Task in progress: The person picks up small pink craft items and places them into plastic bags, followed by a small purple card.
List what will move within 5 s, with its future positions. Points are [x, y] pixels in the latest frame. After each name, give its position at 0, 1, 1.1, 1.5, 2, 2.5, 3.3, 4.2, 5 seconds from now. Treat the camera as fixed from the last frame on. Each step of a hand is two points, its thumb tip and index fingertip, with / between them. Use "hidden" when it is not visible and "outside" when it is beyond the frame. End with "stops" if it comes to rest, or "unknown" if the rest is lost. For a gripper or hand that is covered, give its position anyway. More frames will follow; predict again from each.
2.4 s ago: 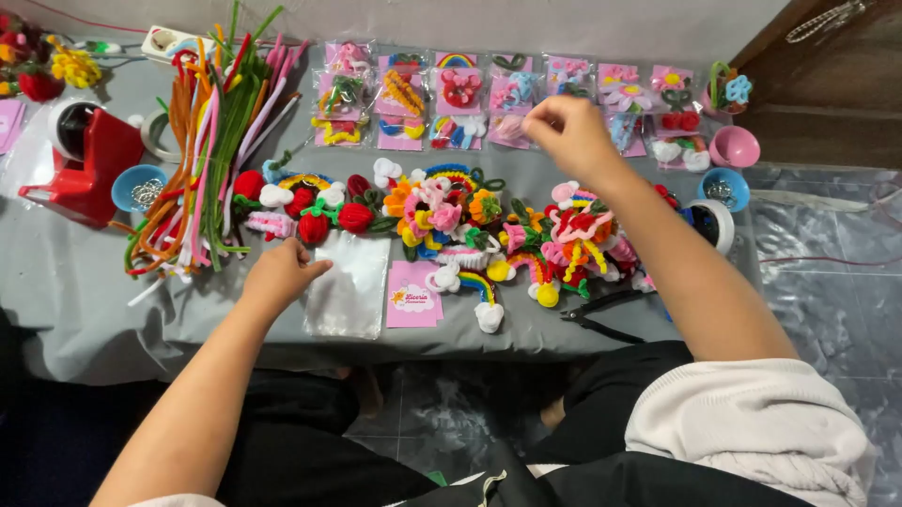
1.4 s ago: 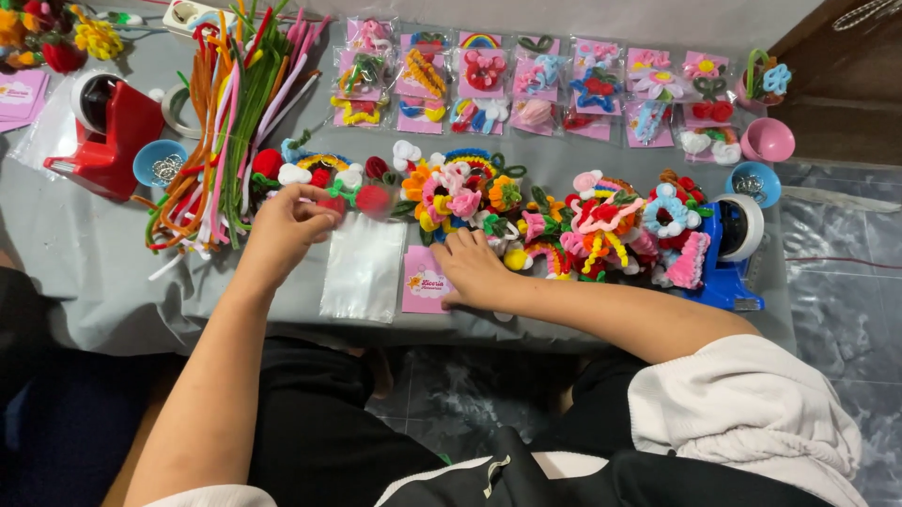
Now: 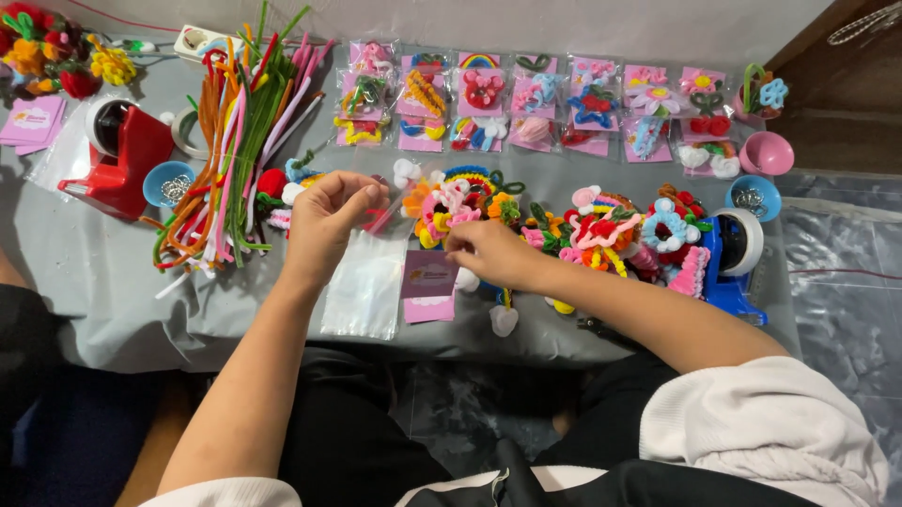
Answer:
clear plastic bag: [389, 211] [446, 216] [450, 215] [456, 214] [463, 217] [457, 237] [376, 209] [407, 204] [409, 204]
pink-purple logo card: [428, 275] [482, 172] [475, 184] [460, 205] [460, 223] [451, 248] [372, 219] [402, 216] [404, 214]
red pipe-cleaner cherries with green bow: [506, 192] [506, 192] [506, 192] [506, 192] [506, 192] [506, 192] [506, 192] [522, 182] [560, 173]
left hand: [377, 190]/[378, 186] [425, 212]/[429, 206] [430, 215]/[433, 209] [430, 205]/[438, 205] [447, 229]/[450, 230] [454, 234]/[455, 232] [371, 206]/[370, 201] [402, 201]/[405, 195] [407, 202]/[410, 194]
right hand: [451, 259]/[452, 258] [532, 160]/[523, 137] [524, 168]/[513, 148] [493, 196]/[485, 174] [496, 203]/[481, 188] [502, 226]/[474, 218] [577, 135]/[573, 128] [543, 175]/[539, 172] [572, 150]/[563, 149]

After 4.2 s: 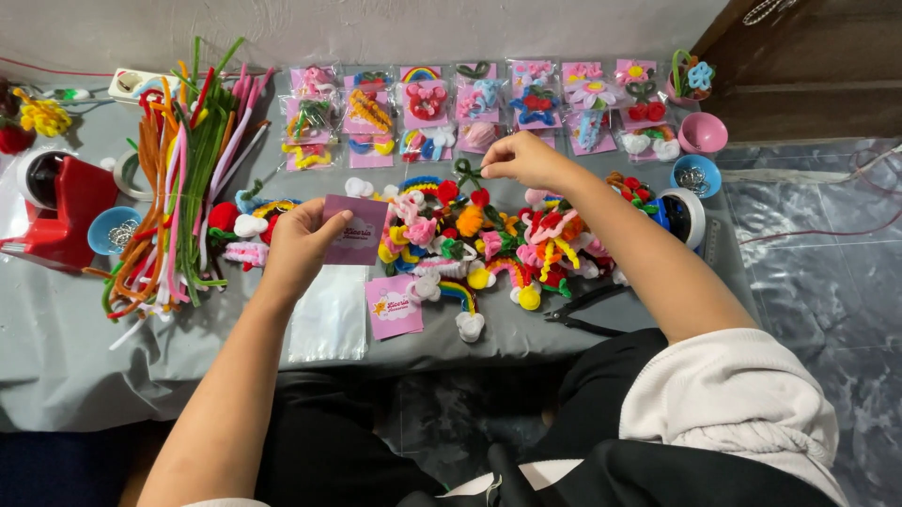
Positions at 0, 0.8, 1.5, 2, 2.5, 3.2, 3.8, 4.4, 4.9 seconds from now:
clear plastic bag: [355, 218] [359, 218] [361, 218] [358, 215] [375, 212] [378, 210] [443, 219] [447, 221] [453, 228]
pink-purple logo card: [354, 231] [358, 229] [359, 228] [356, 224] [373, 223] [377, 219] [443, 225] [446, 228] [452, 239]
red pipe-cleaner cherries with green bow: [465, 184] [497, 171] [509, 191] stops
pink pipe-cleaner flower with green stem: [492, 244] [492, 244] [492, 244] [491, 241] [499, 192] [498, 183] [486, 212] [493, 206] [487, 195]
left hand: [350, 216]/[353, 210] [355, 216]/[358, 209] [357, 217]/[361, 210] [353, 213]/[357, 205] [372, 211]/[376, 205] [363, 214]/[372, 207] [435, 219]/[452, 210] [436, 216]/[452, 206] [452, 227]/[458, 211]
right hand: [489, 176]/[486, 174] [514, 149]/[505, 149] [513, 190]/[508, 170] [500, 250]/[496, 226] [504, 212]/[499, 193] [497, 205]/[484, 172] [494, 227]/[483, 194] [509, 213]/[493, 207] [505, 210]/[491, 197]

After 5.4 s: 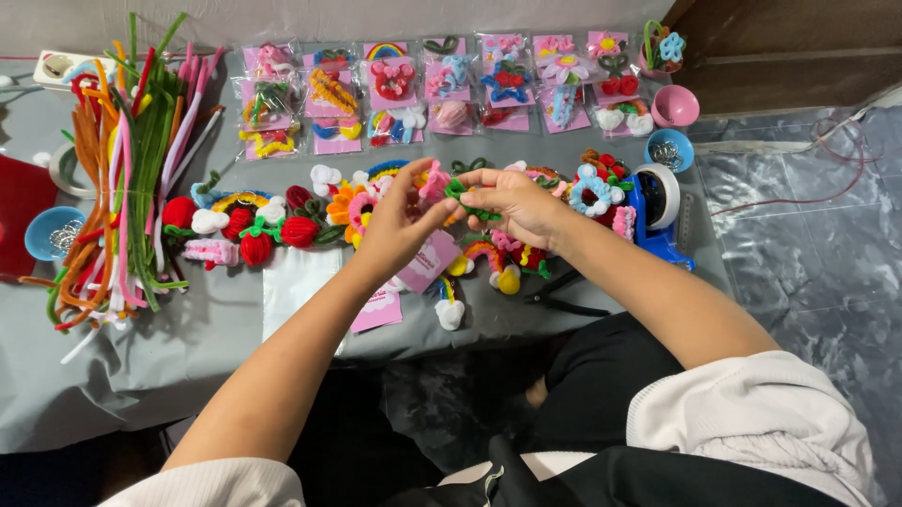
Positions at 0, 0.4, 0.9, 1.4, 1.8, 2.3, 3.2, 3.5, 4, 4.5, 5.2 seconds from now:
pink pipe-cleaner flower with green stem: [441, 187] [429, 194] [426, 195] [433, 198] [431, 203] [432, 196] [430, 208] [428, 203] [429, 209] stops
left hand: [455, 206]/[435, 160] [429, 204]/[428, 190] [430, 208]/[427, 186] [440, 220]/[437, 180] [400, 187]/[410, 185] [402, 204]/[420, 218] [418, 208]/[425, 205] [414, 201]/[404, 199] [441, 228]/[429, 184] [439, 229]/[438, 198] [441, 231]/[436, 204]
right hand: [465, 196]/[457, 182] [464, 214]/[459, 215] [463, 214]/[456, 215] [458, 219]/[453, 218] [456, 212]/[455, 211] [456, 202]/[453, 200] [455, 209]/[449, 201] [457, 210]/[450, 202] stops

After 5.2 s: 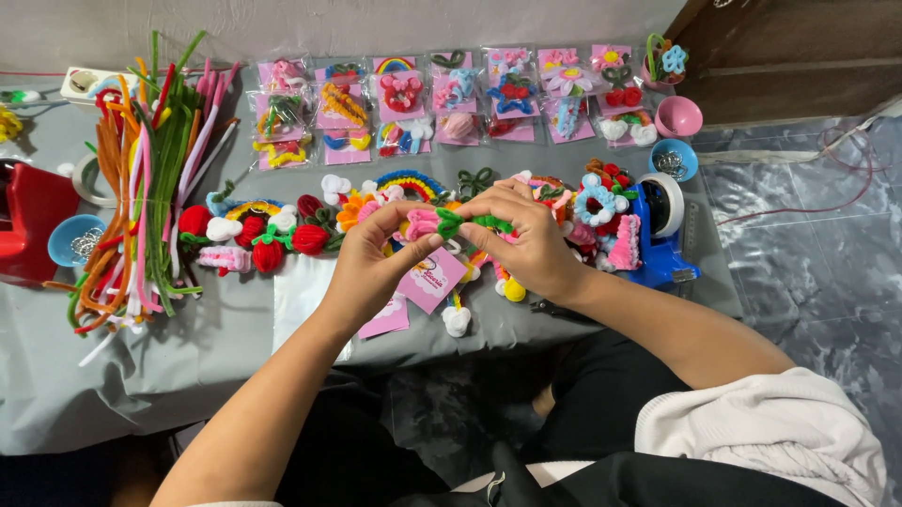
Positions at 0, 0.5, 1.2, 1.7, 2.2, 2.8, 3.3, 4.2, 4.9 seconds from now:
pink pipe-cleaner flower with green stem: [430, 223] [430, 227] [442, 221] [445, 227] [439, 222] [443, 236] [447, 240] [427, 220] [443, 233]
left hand: [444, 242]/[439, 216] [450, 241]/[426, 207] [435, 225]/[432, 219] [442, 227]/[436, 214] [432, 209]/[432, 208] [441, 228]/[434, 224] [446, 236]/[442, 231] [410, 212]/[417, 211] [440, 224]/[439, 224]
right hand: [461, 229]/[454, 217] [445, 253]/[445, 221] [458, 221]/[457, 216] [458, 221]/[456, 222] [457, 227]/[454, 211] [452, 242]/[439, 226] [450, 243]/[451, 239] [474, 251]/[461, 244] [457, 225]/[449, 219]

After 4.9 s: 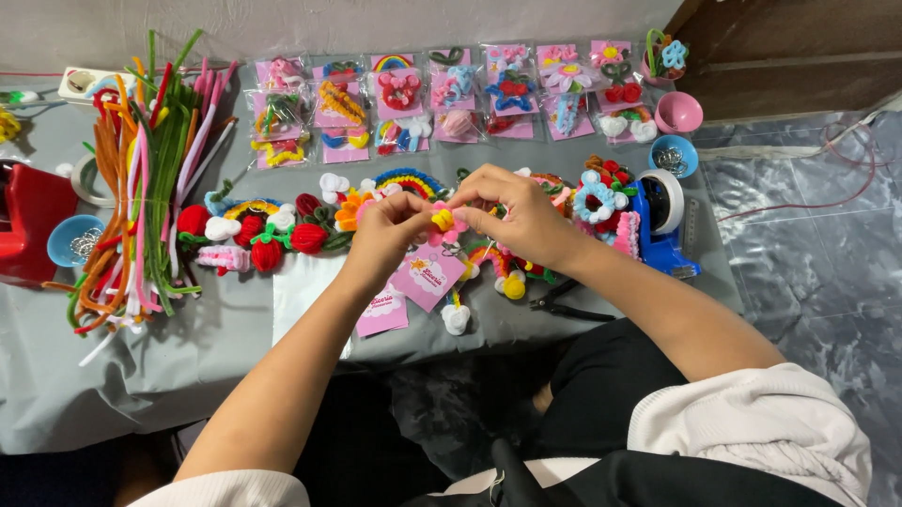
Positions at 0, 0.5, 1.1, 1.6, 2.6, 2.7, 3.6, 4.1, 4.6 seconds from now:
clear plastic bag: [430, 270] [430, 270] [430, 270] [427, 262] [421, 203] [424, 206] [447, 208] [427, 209] [430, 224]
pink-purple logo card: [427, 277] [427, 277] [427, 277] [426, 270] [424, 219] [427, 222] [455, 218] [428, 215] [420, 232]
pink pipe-cleaner flower with green stem: [443, 223] [451, 226] [477, 198] [508, 163] [541, 112] [532, 117] [481, 163] [558, 130] [527, 180]
left hand: [439, 214]/[439, 215] [447, 218]/[444, 219] [444, 220]/[460, 210] [433, 210]/[420, 203] [362, 150]/[369, 157] [370, 154]/[374, 162] [415, 175]/[413, 163] [419, 200]/[419, 193] [429, 232]/[432, 222]
right hand: [456, 214]/[448, 208] [465, 224]/[459, 221] [491, 186]/[486, 180] [518, 156]/[517, 149] [566, 111]/[569, 96] [558, 119]/[558, 105] [474, 200]/[486, 167] [577, 136]/[579, 118] [550, 171]/[538, 163]

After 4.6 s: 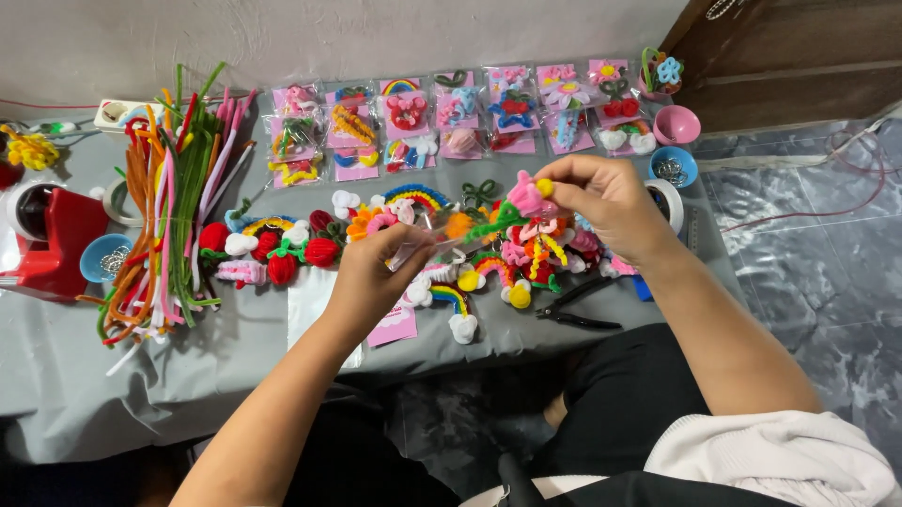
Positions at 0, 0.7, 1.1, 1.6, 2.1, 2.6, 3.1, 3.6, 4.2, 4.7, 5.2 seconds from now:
clear plastic bag: [427, 246] [441, 278] [434, 278] [432, 281] [433, 287] [434, 271] [444, 280] [445, 226] [447, 238] [442, 226] [442, 233]
pink-purple logo card: [419, 253] [442, 297] [431, 297] [428, 300] [426, 305] [426, 291] [437, 299] [429, 233] [429, 246] stops
pink pipe-cleaner flower with green stem: [524, 200] [472, 231] [466, 227] [466, 234] [476, 255] [477, 235] [474, 247] [487, 203] [488, 241] [477, 218] [456, 235]
left hand: [432, 251]/[434, 242] [440, 249]/[449, 253] [424, 227]/[448, 220] [423, 233]/[450, 220] [426, 231]/[448, 238] [440, 235]/[463, 203] [443, 229]/[461, 196] [421, 250]/[416, 230] [420, 244]/[411, 243] [425, 221]/[427, 223] [424, 213]/[425, 223]
right hand: [546, 191]/[535, 184] [467, 219]/[476, 199] [478, 206]/[472, 199] [485, 218]/[464, 204] [490, 248]/[476, 236] [483, 220]/[485, 223] [473, 228]/[481, 233] [498, 176]/[509, 194] [501, 232]/[493, 229] [493, 205]/[490, 200] [473, 229]/[466, 212]

